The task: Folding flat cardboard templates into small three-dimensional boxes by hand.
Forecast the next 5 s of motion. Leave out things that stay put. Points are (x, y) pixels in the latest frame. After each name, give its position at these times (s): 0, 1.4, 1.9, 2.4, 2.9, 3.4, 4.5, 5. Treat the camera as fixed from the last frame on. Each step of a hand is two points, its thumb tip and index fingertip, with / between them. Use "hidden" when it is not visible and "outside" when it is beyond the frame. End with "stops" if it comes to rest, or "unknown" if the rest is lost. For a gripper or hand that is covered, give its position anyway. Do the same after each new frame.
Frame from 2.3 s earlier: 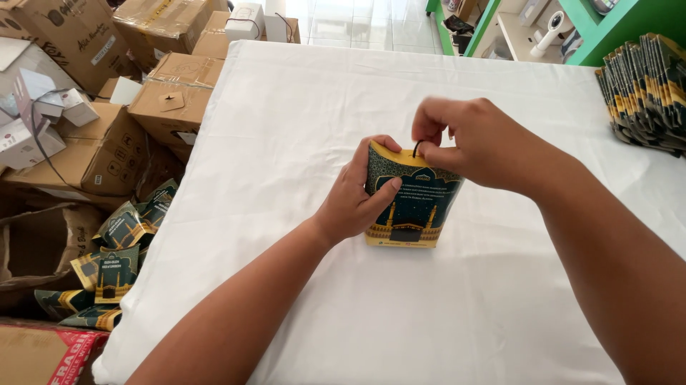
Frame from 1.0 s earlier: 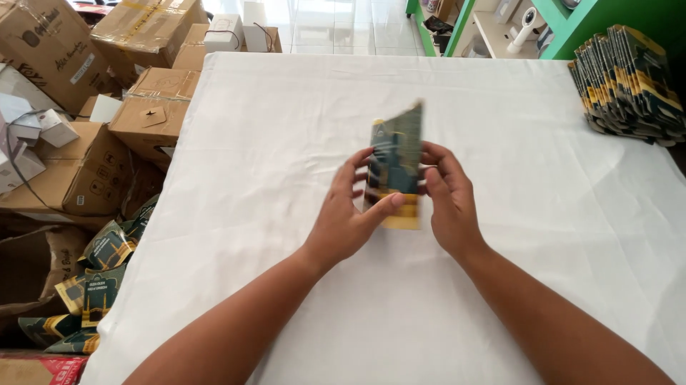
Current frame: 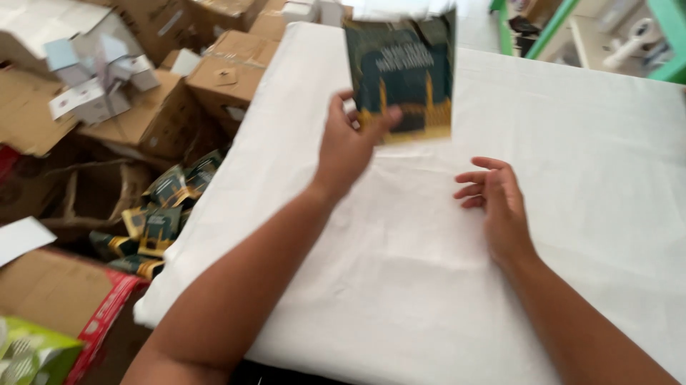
dark green and gold gift box: hidden hidden hidden hidden outside (591, 74) (473, 133) (459, 142)
left hand: (399, 115)/(362, 94) (206, 99)/(200, 84) (460, 206)/(460, 181) (459, 208)/(461, 186) (457, 204)/(458, 186) (445, 154)/(444, 137) (417, 141)/(413, 134) (436, 152)/(433, 127)
right hand: (499, 170)/(477, 161) (475, 176)/(452, 177) (632, 118)/(612, 120) outside outside (638, 97)/(663, 84) (512, 159)/(492, 152) (481, 172)/(485, 134)

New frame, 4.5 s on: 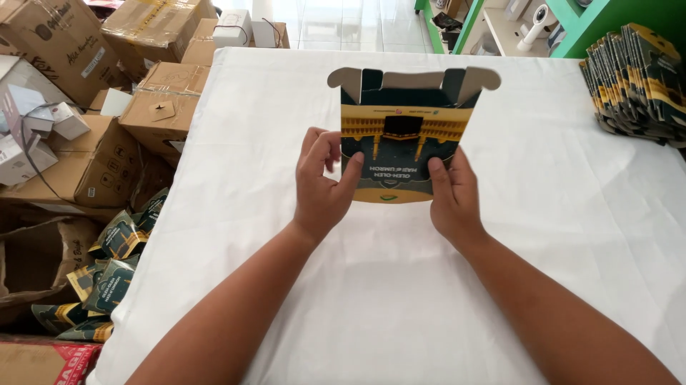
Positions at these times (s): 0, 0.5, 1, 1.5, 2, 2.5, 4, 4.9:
dark green and gold gift box: (402, 137) (393, 146) (386, 154) (381, 154) (378, 158) (386, 171) (405, 179) (400, 178)
left hand: (354, 153)/(349, 146) (372, 161)/(365, 137) (411, 193)/(352, 126) (400, 187)/(347, 132) (400, 198)/(324, 126) (365, 168)/(372, 151) (403, 209)/(400, 181) (396, 204)/(397, 188)
right hand: (440, 156)/(423, 152) (419, 170)/(416, 134) (403, 187)/(404, 139) (425, 173)/(477, 119) (394, 151)/(395, 129) (407, 176)/(392, 153) (410, 203)/(420, 173) (406, 198)/(424, 182)

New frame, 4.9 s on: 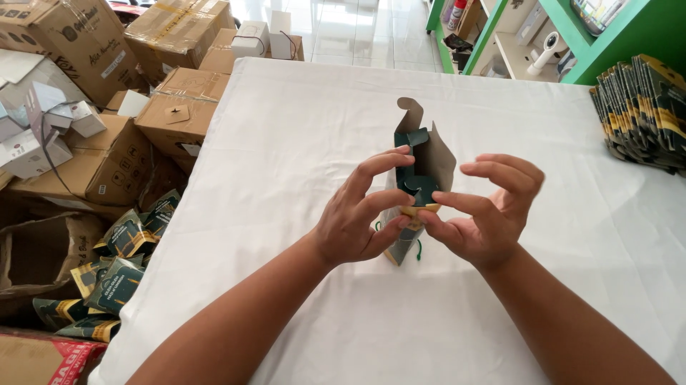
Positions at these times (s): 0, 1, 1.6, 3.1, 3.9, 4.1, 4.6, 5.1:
dark green and gold gift box: (416, 192) (405, 184) (405, 185) (417, 166) (423, 171) (421, 172) (420, 177) (399, 163)
left hand: (411, 218)/(413, 201) (414, 228)/(415, 191) (417, 227)/(414, 191) (385, 183)/(393, 174) (402, 195)/(401, 180) (401, 196)/(400, 183) (405, 202)/(399, 181) (368, 169)/(373, 150)
right hand: (421, 212)/(439, 197) (427, 190)/(416, 178) (422, 202)/(434, 183) (412, 184)/(413, 167) (419, 184)/(430, 187) (419, 183)/(430, 190) (412, 181)/(424, 192) (442, 161)/(433, 152)

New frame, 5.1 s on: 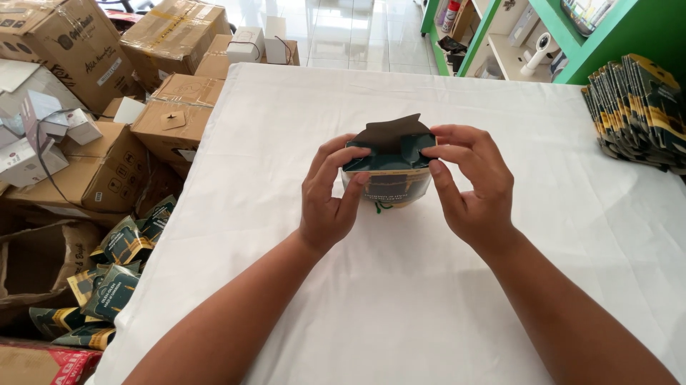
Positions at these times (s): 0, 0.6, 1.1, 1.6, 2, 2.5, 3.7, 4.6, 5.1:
dark green and gold gift box: (390, 165) (396, 168) (393, 174) (409, 199) (417, 211) (399, 179) (405, 188) (391, 174) (392, 175)
left hand: (360, 171)/(365, 152) (363, 168)/(350, 152) (412, 228)/(388, 170) (412, 245)/(403, 200) (410, 254)/(416, 212) (409, 226)/(397, 180) (397, 218)/(386, 197) (406, 199)/(377, 176) (388, 195)/(364, 157)
right hand: (432, 162)/(424, 153) (422, 194)/(448, 126) (416, 195)/(415, 156) (426, 188)/(420, 142) (438, 154)/(435, 169) (422, 211)/(413, 123) (411, 181)/(412, 153) (384, 207)/(418, 146) (401, 204)/(427, 144)

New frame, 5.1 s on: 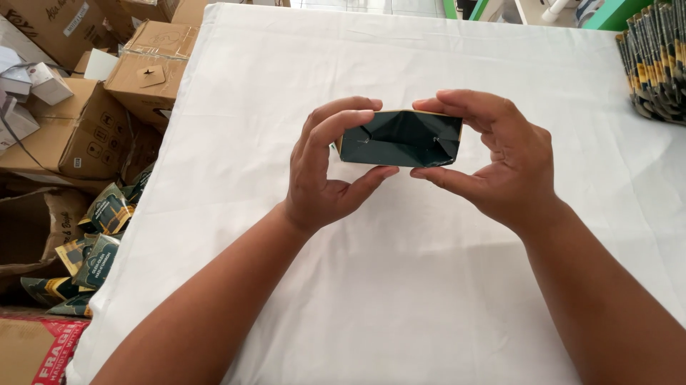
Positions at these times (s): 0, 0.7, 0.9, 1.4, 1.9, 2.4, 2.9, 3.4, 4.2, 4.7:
dark green and gold gift box: (399, 139) (402, 139) (400, 138) (397, 134) (400, 136) (410, 64) (413, 129) (408, 140) (408, 148) (404, 143)
left hand: (394, 164)/(365, 116) (389, 161)/(374, 159) (389, 159)/(371, 157) (388, 156)/(361, 119) (392, 162)/(353, 105) (351, 118)/(304, 57) (416, 195)/(381, 99) (414, 183)/(370, 116) (419, 192)/(380, 121) (411, 176)/(370, 114)
right hand: (409, 174)/(445, 99) (418, 159)/(431, 140) (411, 159)/(434, 134) (415, 155)/(447, 116) (423, 165)/(459, 96) (475, 86)/(514, 55) (416, 158)/(462, 67) (466, 132)/(460, 134) (423, 165)/(424, 128) (442, 123)/(433, 111)

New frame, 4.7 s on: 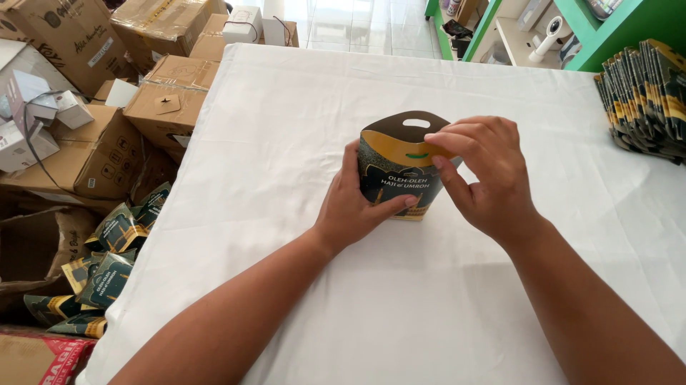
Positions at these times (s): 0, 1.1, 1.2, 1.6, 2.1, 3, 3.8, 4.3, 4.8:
dark green and gold gift box: (405, 169) (403, 175) (403, 175) (403, 175) (406, 179) (400, 173) (404, 181) (401, 176) (406, 139)
left hand: (412, 199)/(374, 143) (380, 168)/(380, 149) (382, 167)/(381, 149) (385, 170)/(379, 154) (378, 155)/(373, 145) (402, 178)/(384, 144) (401, 174)/(388, 162) (386, 152)/(378, 160) (402, 105)/(385, 107)
right hand: (440, 152)/(431, 142) (433, 174)/(433, 153) (435, 170)/(437, 154) (437, 170)/(445, 156) (417, 226)/(427, 161) (436, 160)/(425, 148) (410, 163)/(426, 161) (415, 149)/(408, 154) (414, 106)/(415, 110)

